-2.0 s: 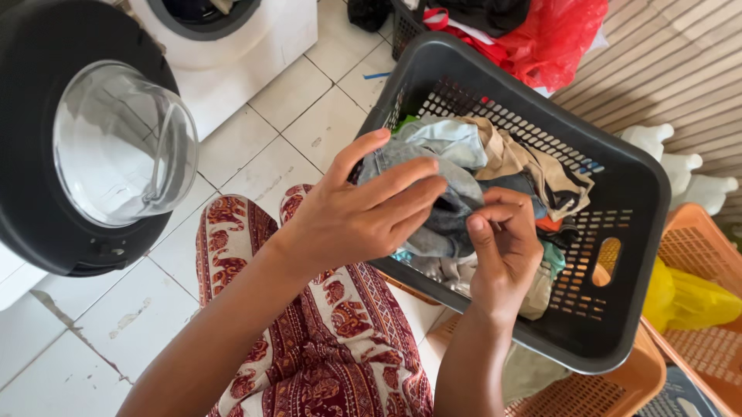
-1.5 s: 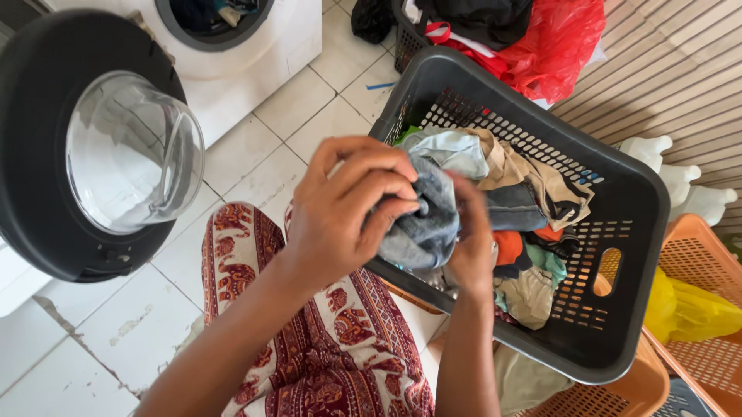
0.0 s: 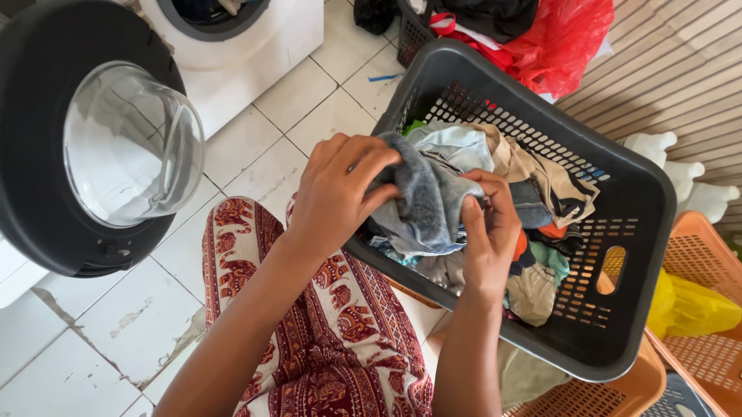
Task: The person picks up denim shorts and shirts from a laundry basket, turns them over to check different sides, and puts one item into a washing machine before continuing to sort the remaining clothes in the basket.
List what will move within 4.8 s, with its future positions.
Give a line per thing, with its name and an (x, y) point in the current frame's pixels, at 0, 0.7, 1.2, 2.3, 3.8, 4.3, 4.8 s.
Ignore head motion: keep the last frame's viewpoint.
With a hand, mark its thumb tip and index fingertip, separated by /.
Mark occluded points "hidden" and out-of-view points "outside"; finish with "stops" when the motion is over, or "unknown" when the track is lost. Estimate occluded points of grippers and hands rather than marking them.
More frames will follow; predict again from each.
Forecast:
faded blue denim shorts: (427, 203) (451, 185) (456, 162) (442, 148) (478, 148) (456, 142) (453, 156)
left hand: (397, 194)/(392, 158) (395, 193)/(381, 179) (402, 161)/(399, 165) (382, 157)/(376, 156) (446, 181)/(438, 197) (415, 157)/(415, 150) (402, 172)/(411, 122)
right hand: (468, 199)/(465, 191) (509, 185)/(514, 186) (481, 195)/(523, 169) (400, 175)/(429, 175) (531, 171)/(516, 193) (472, 182)/(519, 148) (499, 181)/(491, 178)

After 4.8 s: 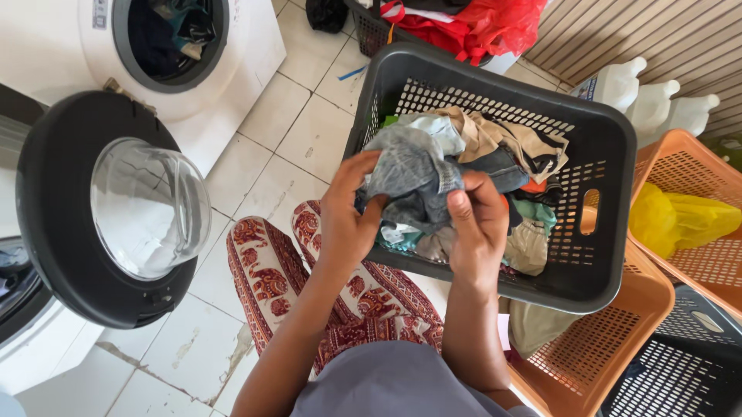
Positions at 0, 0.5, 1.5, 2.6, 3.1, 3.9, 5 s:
faded blue denim shorts: (417, 180) (406, 189) (432, 182) (406, 173) (411, 178) (400, 183) (411, 172)
left hand: (382, 198)/(378, 160) (364, 203)/(379, 177) (392, 205)/(401, 165) (390, 208)/(382, 176) (410, 222)/(390, 176) (376, 195)/(364, 177) (369, 220)/(354, 207)
right hand: (456, 193)/(450, 191) (437, 185)/(461, 173) (468, 205)/(489, 207) (421, 204)/(441, 185) (462, 203)/(482, 196) (447, 185)/(451, 182) (451, 181)/(452, 164)

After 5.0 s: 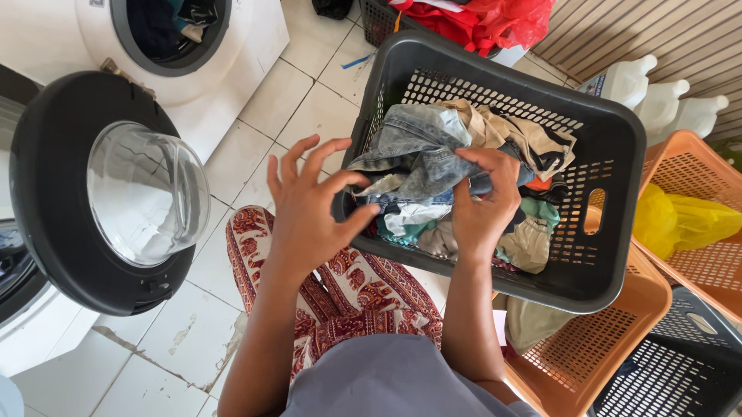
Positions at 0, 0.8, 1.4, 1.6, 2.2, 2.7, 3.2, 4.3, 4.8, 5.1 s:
faded blue denim shorts: (420, 162) (421, 168) (409, 167) (397, 167) (516, 154) (517, 147) (486, 163) (494, 137) (446, 181) (426, 193)
left hand: (375, 210)/(359, 195) (381, 197)/(378, 208) (374, 199)/(354, 180) (357, 196)/(329, 199) (405, 200)/(373, 144) (415, 188)/(402, 173) (440, 201)/(439, 176) (437, 174)/(420, 140) (385, 156)/(381, 147) (368, 155)/(374, 142)
right hand: (459, 173)/(462, 155) (477, 181)/(476, 154) (449, 184)/(449, 159) (438, 177)/(434, 153) (665, 175)/(644, 150) (604, 186)/(660, 158) (445, 226)/(466, 205) (488, 179)/(516, 165) (434, 212)/(471, 171) (460, 197)/(480, 175)

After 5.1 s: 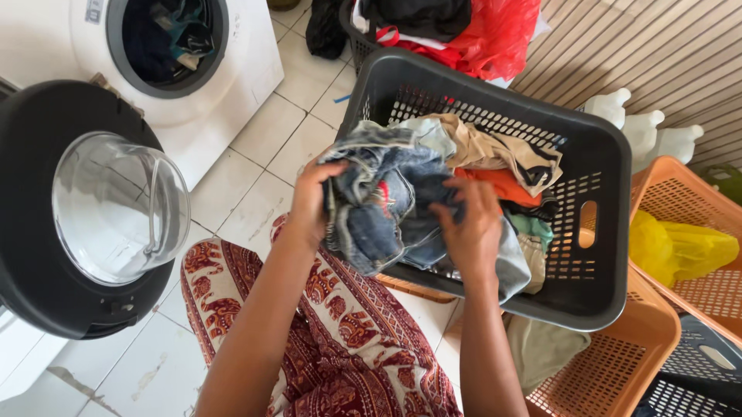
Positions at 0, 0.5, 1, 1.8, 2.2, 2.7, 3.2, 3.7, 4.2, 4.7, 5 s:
faded blue denim shorts: (400, 203) (391, 207) (406, 212) (408, 215) (407, 207) (406, 215) (409, 218) (422, 227) (418, 234) (400, 199) (397, 203)
left hand: (341, 165)/(349, 154) (345, 166)/(361, 159) (364, 191)/(357, 176) (367, 212)/(389, 191) (360, 187)/(372, 184) (366, 212)/(372, 211) (377, 226)/(376, 223) (398, 209)/(386, 170) (375, 188)/(375, 191) (327, 144)/(335, 144) (345, 149)/(353, 144)
right hand: (434, 208)/(452, 184) (407, 202)/(416, 185) (420, 207)/(429, 200) (405, 211)/(417, 209) (410, 212)/(422, 205) (407, 220)/(414, 199) (446, 192)/(453, 182) (446, 207)/(455, 199) (431, 231)/(448, 205) (412, 243)/(426, 222) (418, 244)/(418, 226)

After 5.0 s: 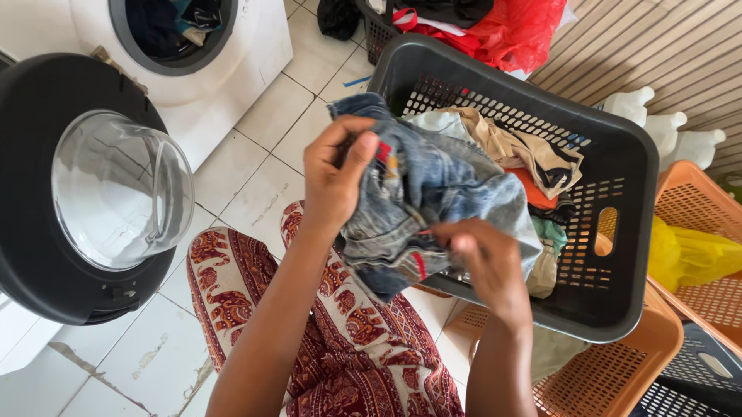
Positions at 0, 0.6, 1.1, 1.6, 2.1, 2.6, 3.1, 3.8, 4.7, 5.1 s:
faded blue denim shorts: (423, 199) (465, 190) (480, 176) (460, 183) (459, 204) (452, 200) (436, 191) (432, 202) (430, 216) (426, 205)
left hand: (371, 138)/(379, 132) (487, 146)/(482, 118) (466, 223)/(430, 202) (393, 190)/(382, 175) (395, 184)/(380, 175) (395, 190)/(380, 185) (381, 193)/(353, 187) (413, 268)/(404, 268) (368, 192)/(370, 166) (409, 208)/(415, 199)
right hand: (441, 243)/(442, 223) (502, 196)/(504, 197) (533, 190)/(537, 200) (529, 185)/(530, 193) (423, 222)/(420, 216) (409, 224)/(409, 213) (458, 201)/(490, 201) (434, 182)/(447, 178) (410, 217)/(447, 165) (457, 200)/(453, 165)

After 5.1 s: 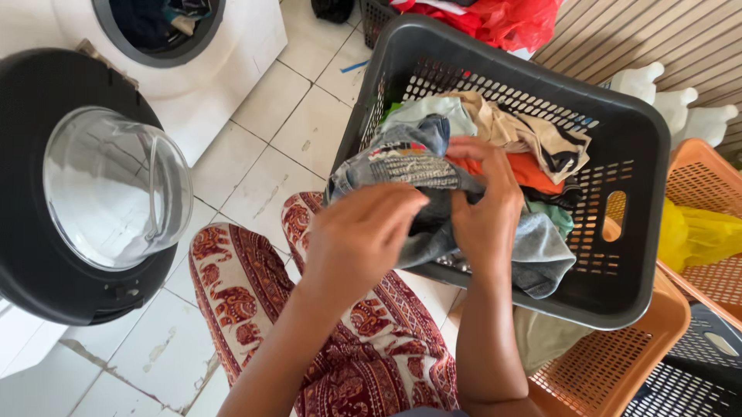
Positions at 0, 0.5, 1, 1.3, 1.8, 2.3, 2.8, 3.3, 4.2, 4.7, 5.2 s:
faded blue denim shorts: (429, 197) (422, 197) (430, 199) (420, 195) (415, 193) (420, 192) (468, 184) (430, 196) (425, 204) (439, 200) (436, 194)
left hand: (411, 201)/(416, 191) (403, 230)/(380, 239) (404, 212)/(398, 209) (345, 203)/(354, 211) (368, 191)/(374, 200) (389, 164)/(384, 151) (359, 149)/(386, 148) (379, 165)/(373, 179) (402, 173)/(396, 157) (413, 211)/(421, 166) (405, 246)/(396, 197)
right hand: (461, 190)/(456, 153) (456, 195)/(444, 158) (440, 184)/(426, 157) (434, 180)/(452, 139) (398, 199)/(413, 170) (448, 182)/(454, 172) (554, 162)/(564, 167) (534, 181)/(528, 186) (423, 211)/(427, 191) (516, 197)/(518, 199) (525, 180)/(526, 179)

